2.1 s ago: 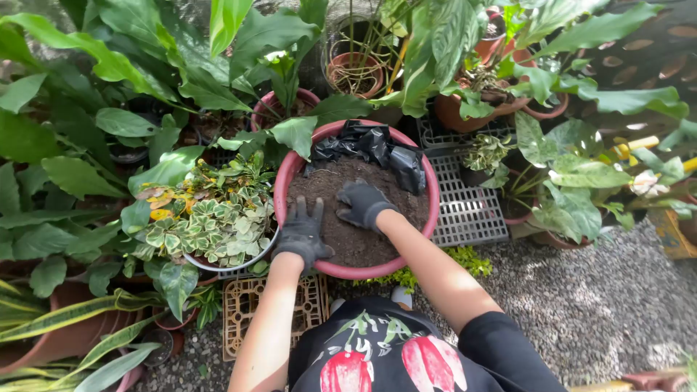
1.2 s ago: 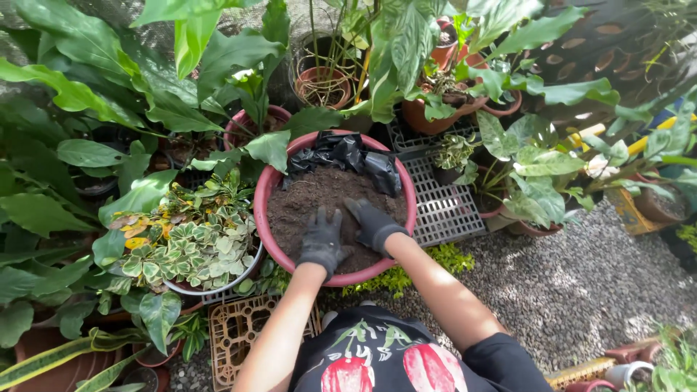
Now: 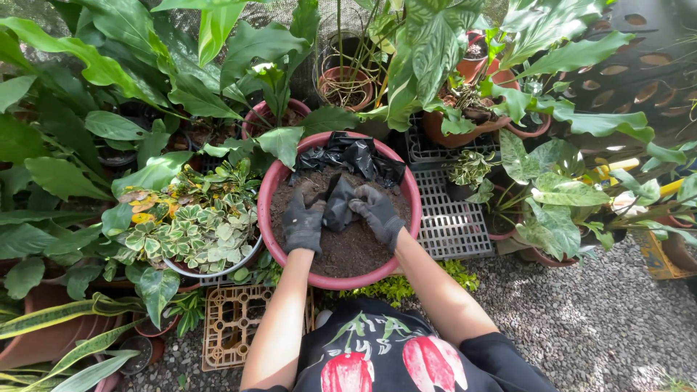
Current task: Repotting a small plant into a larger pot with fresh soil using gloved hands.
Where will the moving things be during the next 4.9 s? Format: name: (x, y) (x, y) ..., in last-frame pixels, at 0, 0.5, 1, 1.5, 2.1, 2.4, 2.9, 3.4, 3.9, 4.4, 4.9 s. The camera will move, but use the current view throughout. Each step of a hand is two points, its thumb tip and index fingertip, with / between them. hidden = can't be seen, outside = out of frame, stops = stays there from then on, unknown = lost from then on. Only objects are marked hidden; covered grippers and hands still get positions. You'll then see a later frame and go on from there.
small black plastic nursery bag: (339, 204) (344, 203) (341, 199) (349, 210) (328, 218) (328, 227) (340, 243) (341, 230) (355, 255) (340, 254) (330, 253)
left hand: (324, 205)/(310, 188) (333, 191)/(321, 170) (329, 186)/(337, 175) (333, 192)/(339, 186) (313, 207)/(317, 198) (315, 216)/(319, 205) (343, 201)/(342, 188) (352, 203)/(341, 185) (342, 203)/(345, 182) (333, 198)/(330, 178) (335, 205)/(327, 179)
right hand: (351, 205)/(351, 199) (346, 205)/(338, 192) (353, 207)/(348, 196) (362, 202)/(355, 196) (348, 220)/(345, 195) (346, 224)/(342, 217) (342, 188)/(338, 180) (346, 173)/(347, 174) (362, 255)/(361, 212) (334, 176)/(329, 168) (342, 164)/(339, 156)

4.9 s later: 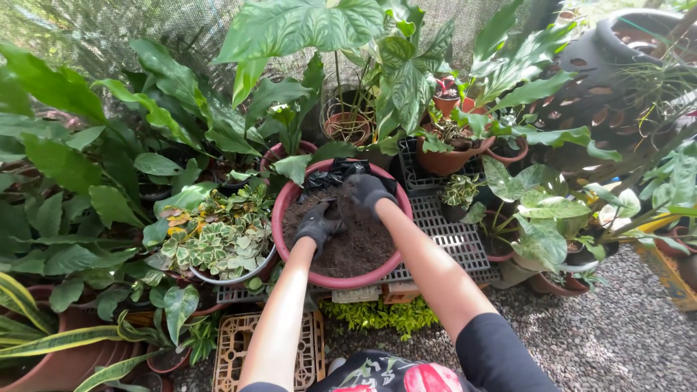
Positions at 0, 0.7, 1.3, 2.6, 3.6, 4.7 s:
small black plastic nursery bag: (332, 212) (344, 222) (340, 227) (337, 228) (343, 230) (343, 225)
left hand: (344, 223)/(337, 202) (339, 223)/(339, 207) (330, 231)/(335, 213) (326, 225)/(330, 210) (330, 224)/(334, 218) (343, 220)/(327, 214)
right hand: (350, 193)/(347, 187) (368, 221)/(361, 224) (360, 214)/(362, 208) (356, 212)/(355, 213) (371, 228)/(366, 225) (347, 226)/(358, 219)

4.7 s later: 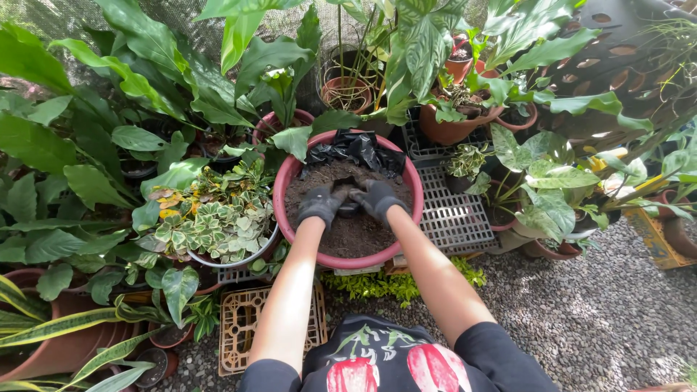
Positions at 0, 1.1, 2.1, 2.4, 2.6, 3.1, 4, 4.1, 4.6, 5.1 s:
small black plastic nursery bag: (345, 195) (345, 203) (340, 194) (342, 202) (345, 204) (346, 210) (357, 209) (358, 209) (350, 207) (345, 210)
left hand: (346, 190)/(328, 184) (365, 212)/(342, 200) (353, 211)/(346, 199) (327, 187)/(319, 176) (337, 201)/(325, 197) (332, 198)/(327, 205) (338, 225)/(339, 213) (341, 208)/(343, 207) (346, 193)/(334, 206) (342, 211)/(327, 212)
right hand: (350, 196)/(360, 187) (360, 210)/(359, 199) (375, 236)/(366, 212) (377, 226)/(371, 221) (375, 212)/(373, 206) (354, 194)/(347, 182) (368, 211)/(362, 194) (368, 211)/(361, 194) (354, 201)/(353, 200) (350, 209)/(355, 195)

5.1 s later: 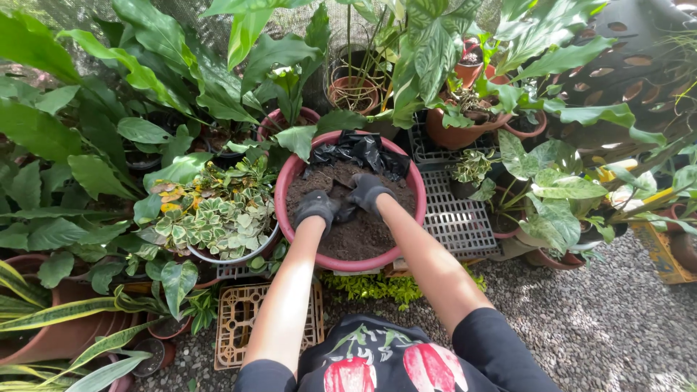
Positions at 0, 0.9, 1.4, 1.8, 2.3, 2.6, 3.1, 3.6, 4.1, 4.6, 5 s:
left hand: (339, 202)/(325, 202) (350, 205)/(343, 206) (352, 191)/(341, 188) (345, 205)/(343, 183) (350, 202)/(346, 188) (354, 204)/(346, 191) (348, 199)/(337, 189) (339, 206)/(333, 194) (362, 229)/(351, 194) (355, 209)/(353, 203) (356, 215)/(347, 207)
right hand: (347, 201)/(353, 187) (361, 260)/(367, 209) (364, 237)/(360, 214) (381, 173)/(376, 169) (359, 173)/(355, 165) (356, 175)/(345, 168) (363, 199)/(365, 196) (379, 254)/(375, 212) (369, 252)/(366, 204) (378, 222)/(374, 219) (382, 240)/(371, 220)

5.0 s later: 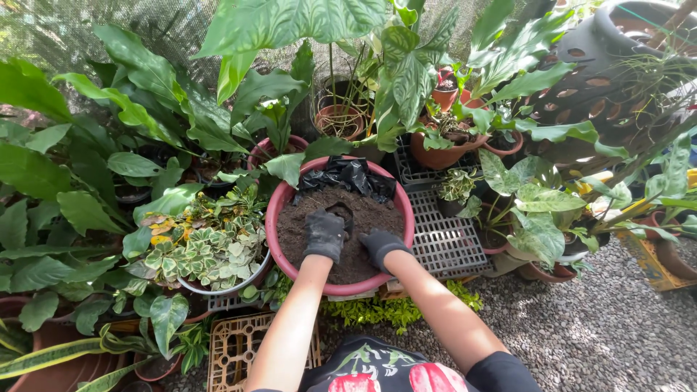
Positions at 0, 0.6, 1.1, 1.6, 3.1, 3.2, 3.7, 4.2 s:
left hand: (344, 234)/(335, 227) (341, 233)/(339, 226) (342, 237)/(335, 227) (327, 231)/(328, 232) (331, 231)/(328, 214) (327, 226)/(327, 212) (333, 226)/(334, 215) (328, 227)/(329, 222)
right hand: (371, 258)/(359, 239) (364, 244)/(365, 241) (364, 244)/(365, 242) (367, 247)/(364, 241) (346, 204)/(341, 200) (363, 202)/(358, 199) (360, 264)/(357, 241) (364, 256)/(358, 246)

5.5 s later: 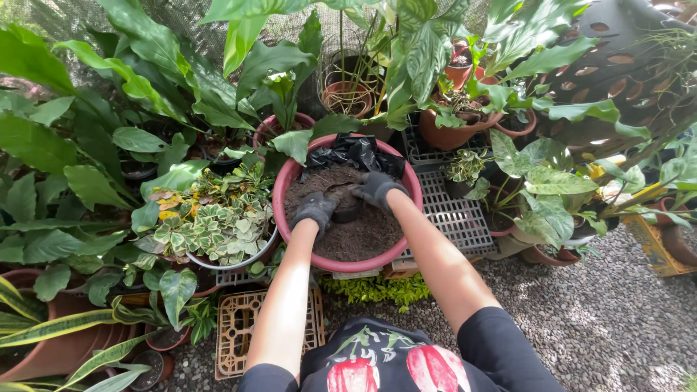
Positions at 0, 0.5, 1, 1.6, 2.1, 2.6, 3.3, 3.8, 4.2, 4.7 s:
left hand: (339, 193)/(323, 189) (340, 200)/(327, 197) (335, 199)/(324, 199) (336, 200)/(324, 195) (341, 194)/(331, 190) (341, 190)/(334, 185) (345, 184)/(337, 181) (333, 188)/(335, 183) (295, 197)/(293, 200) (320, 222)/(316, 205)
right hand: (353, 191)/(358, 183) (349, 210)/(345, 203) (362, 204)/(350, 193) (355, 192)/(352, 186) (363, 220)/(356, 208) (360, 215)/(360, 210) (362, 219)/(360, 208) (361, 221)/(359, 208) (360, 226)/(359, 210) (336, 243)/(359, 208)

